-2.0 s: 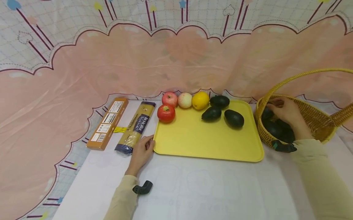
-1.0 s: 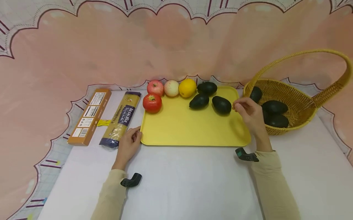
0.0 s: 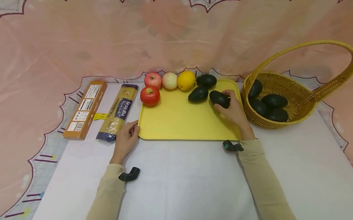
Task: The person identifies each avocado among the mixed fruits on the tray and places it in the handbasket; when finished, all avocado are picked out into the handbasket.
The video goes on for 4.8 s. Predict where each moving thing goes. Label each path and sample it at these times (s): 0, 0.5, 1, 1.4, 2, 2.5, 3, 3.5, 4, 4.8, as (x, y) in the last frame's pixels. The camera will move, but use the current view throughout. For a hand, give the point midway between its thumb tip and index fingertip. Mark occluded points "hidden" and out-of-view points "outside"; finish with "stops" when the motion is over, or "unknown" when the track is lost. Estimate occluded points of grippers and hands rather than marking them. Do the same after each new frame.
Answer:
dark green avocado: (220, 99) (234, 93) (256, 91) (272, 91) (294, 96) (294, 100) (292, 103) (290, 105) (286, 107) (286, 107)
right hand: (216, 98) (231, 93) (253, 89) (269, 90) (291, 94) (291, 97) (292, 99) (289, 101) (284, 102) (282, 102)

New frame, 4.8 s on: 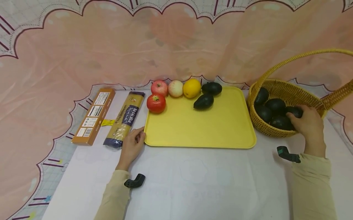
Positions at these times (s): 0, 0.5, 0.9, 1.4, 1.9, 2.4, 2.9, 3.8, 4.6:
dark green avocado: (204, 101) (204, 101) (204, 101) (204, 101) (204, 101) (204, 101) (203, 104) (207, 104) (219, 102)
right hand: (289, 109) (286, 105) (271, 103) (242, 107) (219, 105) (206, 102) (202, 103) (204, 104) (216, 103)

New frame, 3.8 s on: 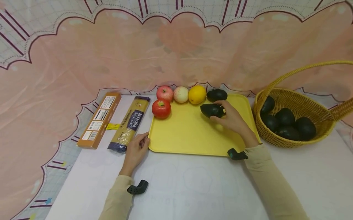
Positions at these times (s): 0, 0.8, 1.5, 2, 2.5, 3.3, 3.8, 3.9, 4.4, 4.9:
dark green avocado: (212, 111) (225, 109) (239, 105) (248, 106) (260, 105) (284, 105) (298, 103) (299, 103) (297, 100) (293, 100)
right hand: (209, 110) (222, 110) (237, 106) (246, 106) (259, 105) (286, 106) (297, 104) (298, 103) (296, 97) (292, 96)

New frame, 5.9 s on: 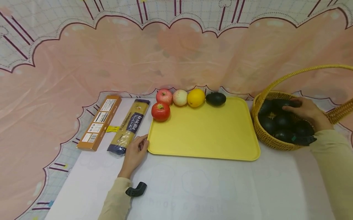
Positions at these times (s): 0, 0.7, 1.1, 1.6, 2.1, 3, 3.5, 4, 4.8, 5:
right hand: (283, 103) (288, 101) (285, 99) (275, 103) (258, 106) (230, 104) (223, 102) (219, 96) (215, 96) (216, 96)

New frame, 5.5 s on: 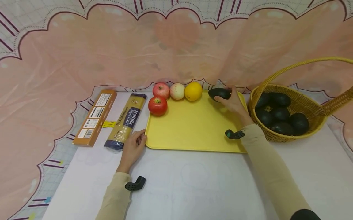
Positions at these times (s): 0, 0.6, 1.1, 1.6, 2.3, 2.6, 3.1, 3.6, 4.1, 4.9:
dark green avocado: (220, 95) (221, 98) (238, 101) (277, 93) (292, 97) (298, 95) (301, 97) (302, 100) (305, 104) (303, 108)
right hand: (217, 92) (219, 95) (237, 100) (275, 94) (291, 98) (296, 96) (300, 97) (300, 98) (302, 101) (300, 105)

